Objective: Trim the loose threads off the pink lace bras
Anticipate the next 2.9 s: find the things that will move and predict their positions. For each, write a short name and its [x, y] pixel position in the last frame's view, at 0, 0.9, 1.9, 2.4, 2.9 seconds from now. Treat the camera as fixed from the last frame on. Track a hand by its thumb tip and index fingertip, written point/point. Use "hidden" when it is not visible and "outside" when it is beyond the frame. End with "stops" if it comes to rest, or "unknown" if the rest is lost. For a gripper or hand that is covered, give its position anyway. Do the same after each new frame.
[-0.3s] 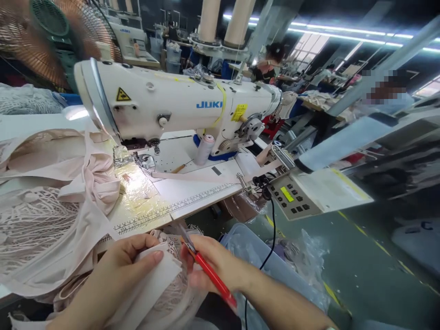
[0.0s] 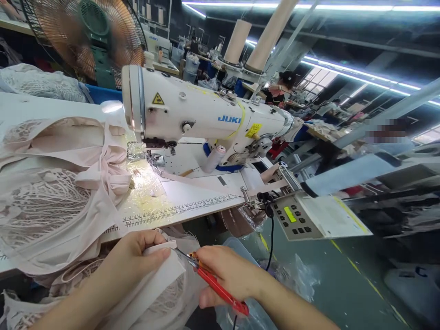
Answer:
red and orange scissors: [197, 266] [198, 266] [183, 262] [180, 262] [189, 261]
pink lace bra: [162, 289] [161, 290] [143, 285] [142, 285] [140, 281]
left hand: [174, 248]/[168, 260] [172, 251]/[168, 260] [162, 238]/[155, 244] [161, 238]/[154, 239] [161, 239]/[150, 244]
right hand: [193, 309]/[207, 274] [192, 300]/[212, 275] [175, 294]/[190, 267] [169, 289]/[186, 269] [168, 290]/[191, 272]

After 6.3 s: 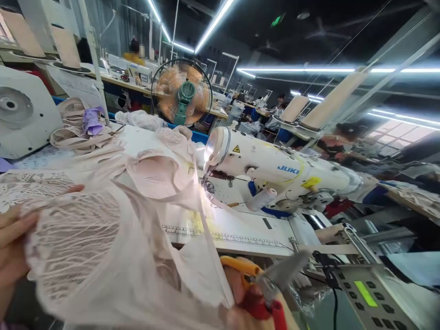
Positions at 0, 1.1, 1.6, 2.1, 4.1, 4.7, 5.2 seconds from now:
red and orange scissors: hidden [259, 301] [248, 290] [238, 280] [157, 174] [177, 193] [213, 226]
pink lace bra: hidden [225, 288] [212, 279] [190, 285] hidden hidden [252, 317]
pink lace bra: [158, 172] [158, 172] [158, 172] [158, 172] [152, 165] [128, 192] [99, 225]

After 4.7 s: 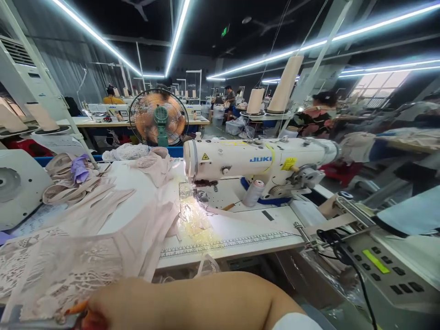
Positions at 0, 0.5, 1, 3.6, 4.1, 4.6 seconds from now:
red and orange scissors: [163, 216] [192, 241] [213, 283] [236, 299] [233, 302] [298, 283]
pink lace bra: hidden [203, 328] [196, 329] [219, 323] [217, 328] [251, 306]
pink lace bra: [129, 227] [106, 270] stops

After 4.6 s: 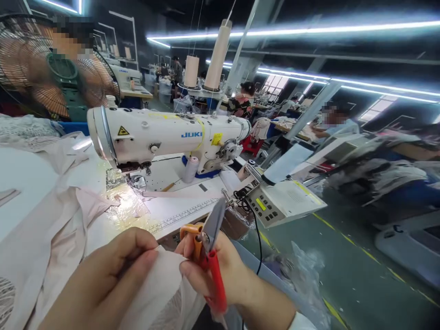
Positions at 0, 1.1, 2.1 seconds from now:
red and orange scissors: [208, 249] [205, 261] [200, 257]
left hand: [155, 249]/[151, 252] [175, 247]/[167, 239] [171, 249]/[166, 238]
right hand: [181, 274]/[188, 259] [213, 300]/[223, 266] [181, 275]/[197, 265]

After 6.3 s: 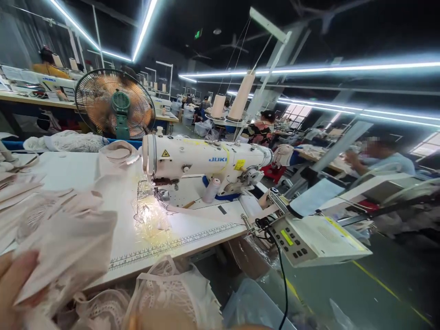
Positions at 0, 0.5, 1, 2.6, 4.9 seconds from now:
red and orange scissors: hidden outside outside [195, 326] [233, 313]
pink lace bra: [34, 215] outside outside outside outside
right hand: outside outside outside outside/[213, 323] [224, 327]/[228, 316]

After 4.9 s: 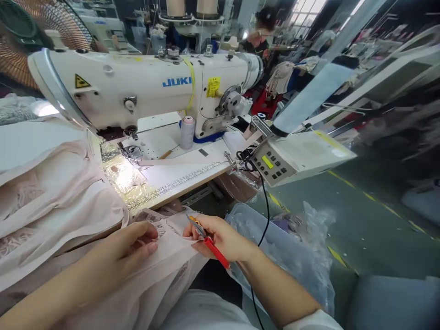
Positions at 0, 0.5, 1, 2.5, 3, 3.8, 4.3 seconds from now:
red and orange scissors: [205, 237] [178, 221] [181, 217] [143, 227] [175, 216] [176, 211] [175, 217]
pink lace bra: [162, 266] [152, 245] [147, 246] [126, 261] [145, 246] [157, 246] [145, 254]
left hand: [157, 242]/[157, 247] [140, 235]/[136, 241] [133, 242]/[132, 253] [132, 231]/[132, 231] unknown
right hand: [197, 249]/[200, 241] [169, 231]/[167, 229] [162, 236]/[171, 227] [135, 236]/[152, 226] [166, 230]/[178, 224] [158, 223]/[172, 218] [153, 240]/[159, 228]

